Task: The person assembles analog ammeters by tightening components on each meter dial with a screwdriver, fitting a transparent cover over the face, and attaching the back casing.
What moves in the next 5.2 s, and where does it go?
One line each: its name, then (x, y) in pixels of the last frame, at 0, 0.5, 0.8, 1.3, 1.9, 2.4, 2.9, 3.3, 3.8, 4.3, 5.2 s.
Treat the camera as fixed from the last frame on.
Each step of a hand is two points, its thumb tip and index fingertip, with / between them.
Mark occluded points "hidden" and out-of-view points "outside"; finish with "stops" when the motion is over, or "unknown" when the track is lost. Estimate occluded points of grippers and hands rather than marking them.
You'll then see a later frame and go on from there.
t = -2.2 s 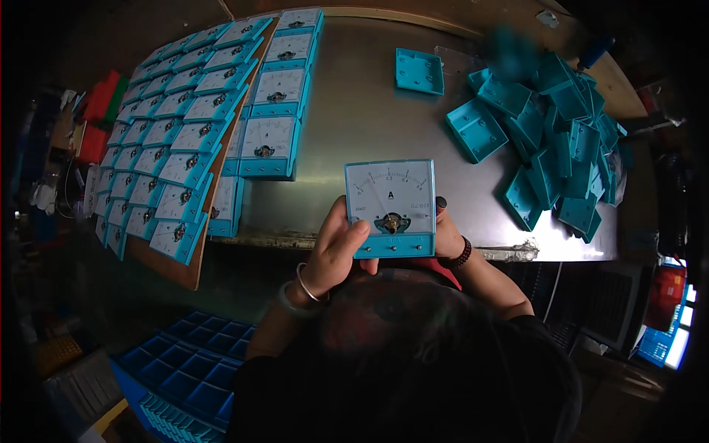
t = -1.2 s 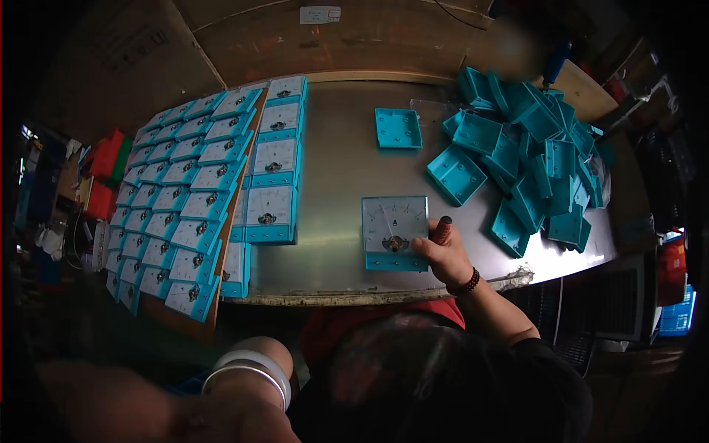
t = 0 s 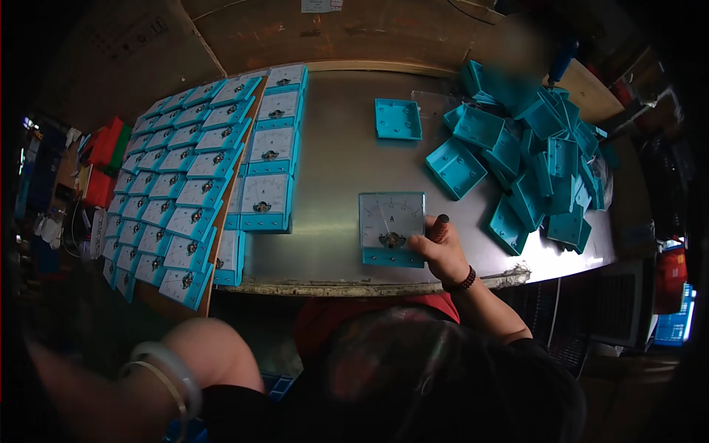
teal ammeter with white dial: (392, 228) (367, 229) (371, 231) (367, 219) (332, 215) (312, 229) (311, 240) (317, 245) (333, 244) (358, 210) (333, 146)
teal plastic back casing: (398, 120) (398, 120) (398, 120) (398, 120) (398, 120) (370, 155) (363, 205) (328, 237) (343, 237) (362, 239) (337, 171)
red-handled screwdriver: (438, 229) (415, 230) (417, 230) (420, 219) (363, 240) (413, 153) (369, 204) (346, 232) (367, 245) (375, 239) (412, 197)
teal ammeter with white dial: (183, 285) (183, 285) (183, 285) (183, 285) (183, 285) (183, 285) (183, 285) (183, 285) (183, 285) (183, 285) (252, 295)
right hand: (410, 238)/(404, 233) (388, 243)/(394, 244) (387, 240)/(397, 243) (393, 226)/(384, 219) (357, 247)/(352, 222) (394, 162)/(398, 161) (371, 238)/(361, 188) (348, 283)/(325, 212) (361, 277)/(342, 221) (369, 249)/(357, 226) (405, 198)/(401, 200)

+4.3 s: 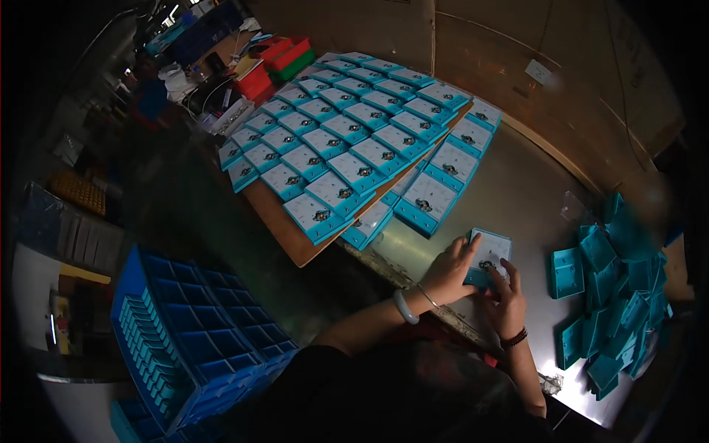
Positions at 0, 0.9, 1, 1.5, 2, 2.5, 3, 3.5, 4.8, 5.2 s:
teal ammeter with white dial: (487, 258) (500, 198) stops
teal plastic back casing: (481, 282) (495, 220) stops
red-handled screwdriver: (497, 289) (543, 275) (541, 277) (522, 298) (521, 294) (565, 201) (556, 196) (545, 275) (522, 273) (504, 296)
teal ammeter with white dial: (315, 216) (385, 268) (432, 274) (485, 284) (484, 283) (487, 287) (489, 287) (482, 303) (480, 297) (481, 292)
transparent plastic cover: (575, 207) (575, 207) (575, 207) (575, 207) (575, 207) (577, 208) (553, 217) (515, 266) (510, 264) (488, 285)
left hand: (476, 287)/(478, 233) (372, 287)/(367, 270) (415, 288)/(418, 275) (480, 285)/(473, 281) (481, 286)/(471, 281) (483, 290)/(473, 282) (484, 290)/(474, 283) (477, 307)/(472, 296) (472, 298)/(467, 291) (473, 300)/(471, 288)
right hand: (487, 294)/(493, 271) (540, 274)/(534, 273) (536, 278)/(533, 275) (503, 294)/(511, 295) (504, 294)/(511, 291) (565, 208)/(567, 205) (554, 216)/(557, 191) (538, 279)/(539, 276) (524, 280)/(529, 262) (495, 312)/(503, 283)

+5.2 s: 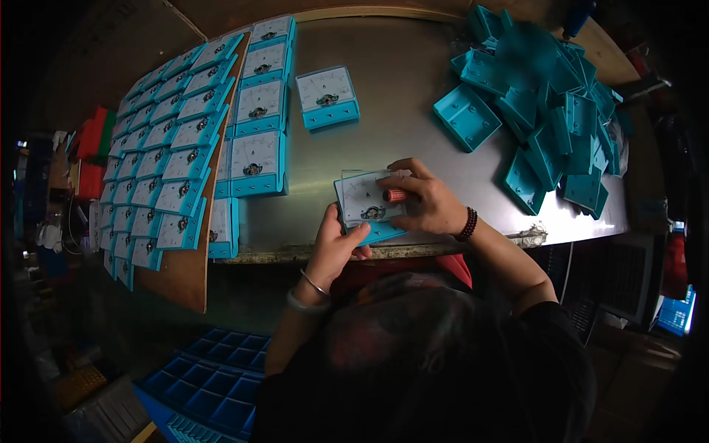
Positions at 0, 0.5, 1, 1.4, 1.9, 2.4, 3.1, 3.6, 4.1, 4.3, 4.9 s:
red-handled screwdriver: (397, 196) (388, 195) (435, 178) (437, 208) (441, 220) (407, 236) (405, 138) (417, 157) (394, 192) (399, 196) (397, 201)
teal ammeter with white dial: (369, 208) (372, 207) (376, 213) (389, 221) (389, 225) (371, 194) (362, 216) (353, 206) (346, 208) (350, 212) (347, 213)
transparent plastic cover: (371, 195) (371, 197) (374, 202) (387, 209) (386, 214) (366, 200) (341, 198) (323, 196) (330, 211) (334, 215) (330, 218)
teal plastic back casing: (466, 116) (466, 116) (466, 116) (466, 116) (466, 116) (466, 116) (456, 150) (399, 160) (367, 195) (372, 199) (369, 203)
left hand: (366, 223)/(356, 210) (361, 219)/(357, 210) (358, 227)/(358, 221) (365, 237)/(373, 214) (365, 242)/(373, 219) (397, 228)/(342, 167) (357, 234)/(343, 176) (363, 234)/(325, 163) (376, 245)/(324, 167) (382, 251)/(326, 166) (380, 256)/(321, 166)
right hand: (398, 219)/(384, 183) (400, 218)/(380, 186) (405, 191)/(397, 174) (399, 238)/(390, 221) (398, 238)/(391, 221) (392, 239)/(396, 219) (417, 141)/(422, 136) (409, 203)/(409, 139) (394, 253)/(372, 169) (399, 257)/(375, 172) (397, 265)/(375, 176)

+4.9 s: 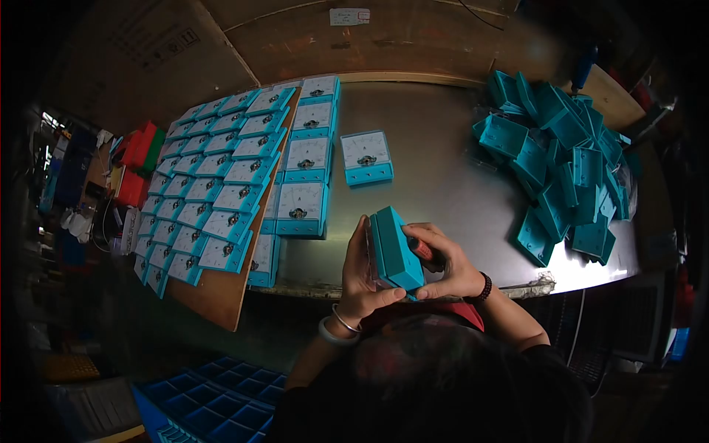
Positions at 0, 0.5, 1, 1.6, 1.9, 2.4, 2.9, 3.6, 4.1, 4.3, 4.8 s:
red-handled screwdriver: (421, 249) (422, 253) (424, 252) (439, 262) (457, 187) (433, 152) (479, 213) (442, 247) (443, 247) (441, 250) (442, 219)
teal ammeter with white dial: (383, 254) (383, 256) (384, 251) (397, 230) (420, 182) (403, 150) stops
transparent plastic cover: (372, 255) (372, 258) (374, 255) (387, 235) (420, 174) (400, 142) stops
teal plastic back casing: (399, 249) (399, 252) (400, 248) (409, 223) (420, 212) (407, 175) stops
teal ammeter with white dial: (223, 255) (223, 255) (223, 255) (223, 255) (223, 255) (223, 254) (320, 277) (401, 251) stops
left hand: (404, 292)/(363, 218) (403, 294)/(363, 218) (406, 295)/(368, 214) (417, 260)/(371, 194) (392, 240)/(354, 203) (207, 267)/(213, 261) (306, 295)/(305, 281) (399, 260)/(388, 257) stops
right hand: (418, 300)/(405, 228) (419, 303)/(405, 232) (418, 303)/(407, 230) (412, 289)/(419, 234) (437, 192)/(440, 190) (420, 155)/(431, 160) (474, 212)/(468, 214) (419, 256)/(424, 252) (417, 257)/(425, 251) (416, 259)/(424, 253) (431, 218)/(432, 221)

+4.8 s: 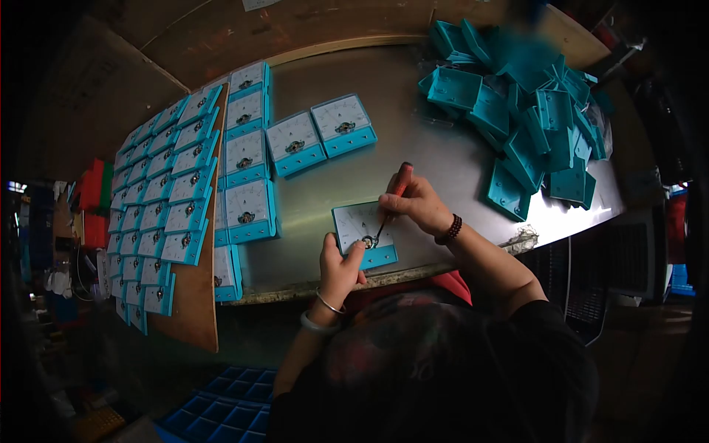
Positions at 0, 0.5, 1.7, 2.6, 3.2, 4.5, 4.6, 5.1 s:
red-handled screwdriver: (397, 192) (398, 205) (384, 229) (406, 228) (424, 203) (421, 235) stops
teal ammeter with white dial: (364, 235) (365, 236) (359, 238) (356, 238) (358, 241) (366, 252) (366, 251) (380, 227)
transparent plastic cover: hidden (398, 172) (359, 226) (357, 227) (360, 228) (370, 236) (371, 235) (367, 228)
left hand: (361, 241)/(349, 244) (362, 241)/(350, 241) (356, 250)/(349, 239) (348, 245)/(348, 246) (344, 253)/(348, 249) (347, 264)/(356, 251) (347, 263)/(356, 252) (375, 242)/(342, 207)
right hand: (384, 194)/(386, 196) (406, 206)/(397, 198) (390, 248)/(375, 219) (383, 240)/(387, 231) (405, 211)/(399, 209) (384, 260)/(378, 254) (384, 261)/(377, 253) (396, 254)/(402, 242)

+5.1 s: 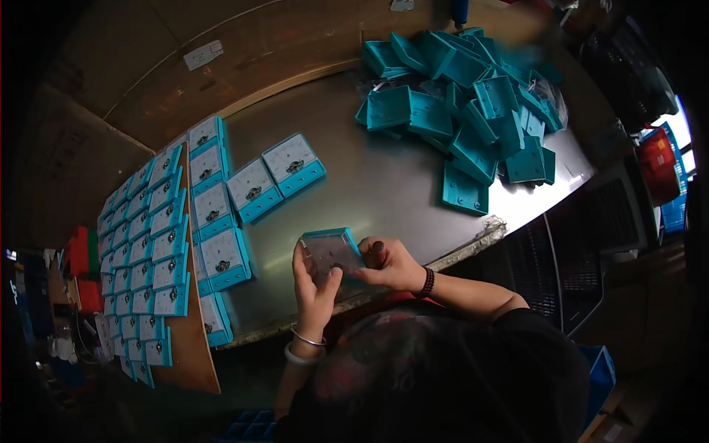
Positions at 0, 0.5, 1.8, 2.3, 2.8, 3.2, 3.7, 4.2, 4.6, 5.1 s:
teal ammeter with white dial: (254, 189) (254, 189) (254, 189) (254, 189) (250, 188) (241, 133) (234, 121) stops
teal plastic back casing: (264, 213) (264, 213) (264, 213) (264, 213) (254, 213) (241, 152) (235, 139) stops
red-handled screwdriver: (377, 254) (438, 194) (350, 253) (353, 249) (371, 126) (338, 84) (327, 78) (370, 101) (368, 83) (382, 181)
teal ammeter with white dial: (294, 164) (294, 164) (294, 164) (294, 164) (290, 162) (278, 115) (268, 102) stops
transparent plastic cover: (289, 157) (289, 157) (289, 157) (289, 157) (287, 156) (277, 111) (267, 97) stops
teal plastic back casing: (305, 186) (305, 186) (305, 186) (305, 186) (303, 184) (288, 131) (275, 116) stops
teal ammeter with white dial: (331, 254) (345, 264) (310, 268) (310, 256) (325, 134) (312, 96) (307, 90) stops
transparent plastic cover: (327, 256) (325, 255) (298, 272) (299, 262) (321, 127) (309, 91) (303, 84) stops
teal plastic back casing: (465, 189) (464, 186) (327, 255) (325, 243) (341, 162) (325, 114) (314, 107) stops
teal ammeter with white dial: (171, 301) (171, 301) (171, 301) (171, 301) (171, 301) (171, 301) (171, 301) (171, 301) (171, 301) (196, 313)
left hand: (336, 267)/(301, 241) (354, 279)/(327, 231) (342, 297)/(289, 235) (343, 284)/(287, 222) (312, 193)/(276, 164) (284, 135)/(271, 112) (273, 120)/(257, 100) (279, 194)/(256, 171) (189, 338)/(194, 334) (208, 326)/(207, 318)
right hand: (359, 274)/(363, 262) (436, 198)/(448, 198) (355, 299)/(326, 240) (354, 291)/(327, 232) (352, 136)/(362, 136) (329, 89)/(336, 94) (323, 87)/(332, 86) (374, 101)/(380, 102) (368, 89)/(369, 83) (370, 189)/(369, 184)

